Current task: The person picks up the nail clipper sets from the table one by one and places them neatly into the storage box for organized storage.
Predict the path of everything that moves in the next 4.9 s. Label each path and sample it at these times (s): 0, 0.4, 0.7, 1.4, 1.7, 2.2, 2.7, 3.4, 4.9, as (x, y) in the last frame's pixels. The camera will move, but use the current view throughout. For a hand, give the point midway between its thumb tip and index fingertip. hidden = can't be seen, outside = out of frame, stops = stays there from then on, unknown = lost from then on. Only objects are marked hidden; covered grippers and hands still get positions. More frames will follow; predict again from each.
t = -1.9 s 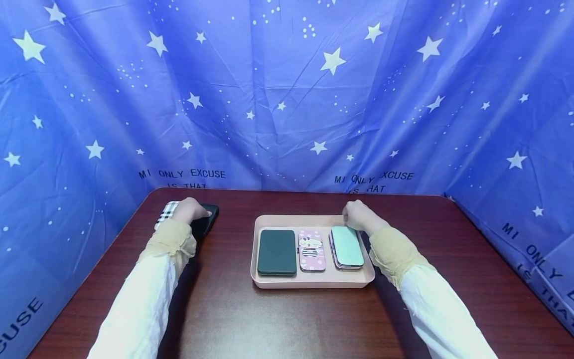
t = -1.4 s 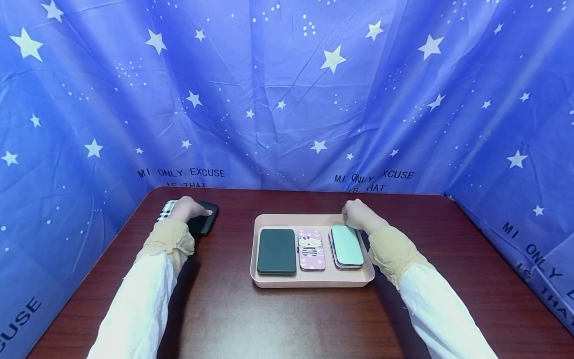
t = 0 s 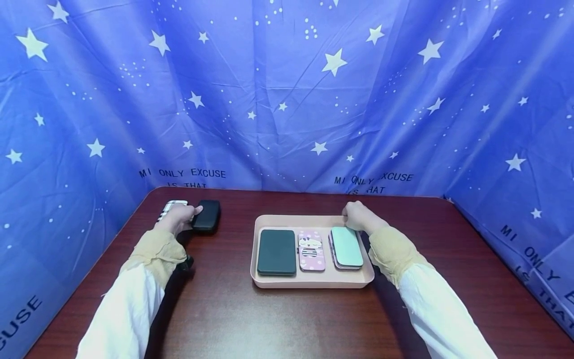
black nail clipper case: (206, 215) (212, 208) (222, 205) (240, 197) (248, 196) (265, 201) (279, 206) (301, 219) (315, 244)
left hand: (208, 210) (214, 203) (225, 200) (242, 191) (251, 191) (268, 195) (281, 199) (302, 213) (319, 233)

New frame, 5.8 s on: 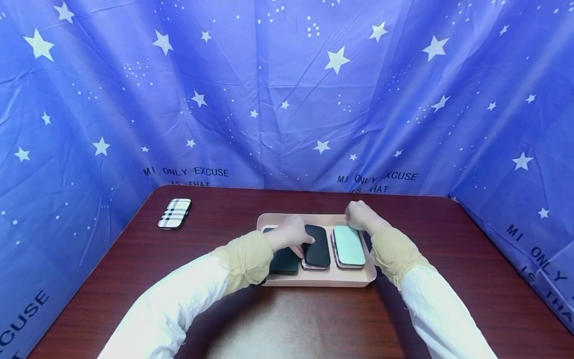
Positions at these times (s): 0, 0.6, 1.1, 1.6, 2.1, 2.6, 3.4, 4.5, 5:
left hand: (318, 241) (317, 241) (315, 238) (317, 241) (314, 242) (317, 229) (294, 211) (252, 200) (224, 192)

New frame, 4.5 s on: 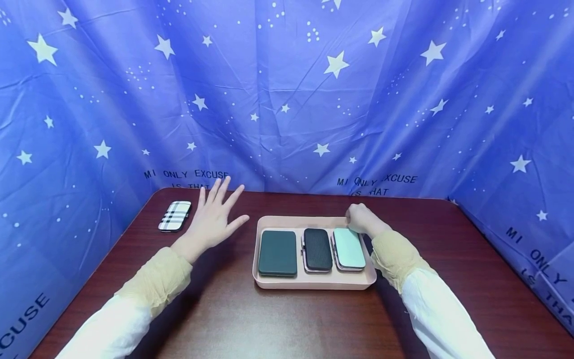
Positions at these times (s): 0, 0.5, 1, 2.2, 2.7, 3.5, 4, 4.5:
left hand: (253, 202) (225, 194) (197, 191) (182, 214) (182, 215) (173, 215) (171, 215) (183, 207)

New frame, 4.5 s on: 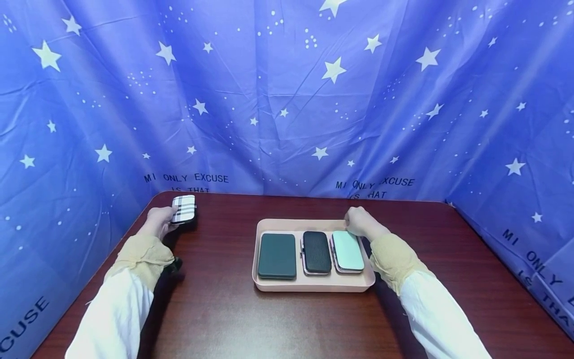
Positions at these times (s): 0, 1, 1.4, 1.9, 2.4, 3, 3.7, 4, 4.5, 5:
white plaid nail clipper case: (183, 208) (233, 201) (247, 201) (265, 204) (275, 217) (281, 241) (281, 247) (281, 248) stops
left hand: (183, 210) (233, 203) (247, 203) (263, 206) (274, 217) (281, 238) (283, 246) (281, 245) (280, 250) (278, 252)

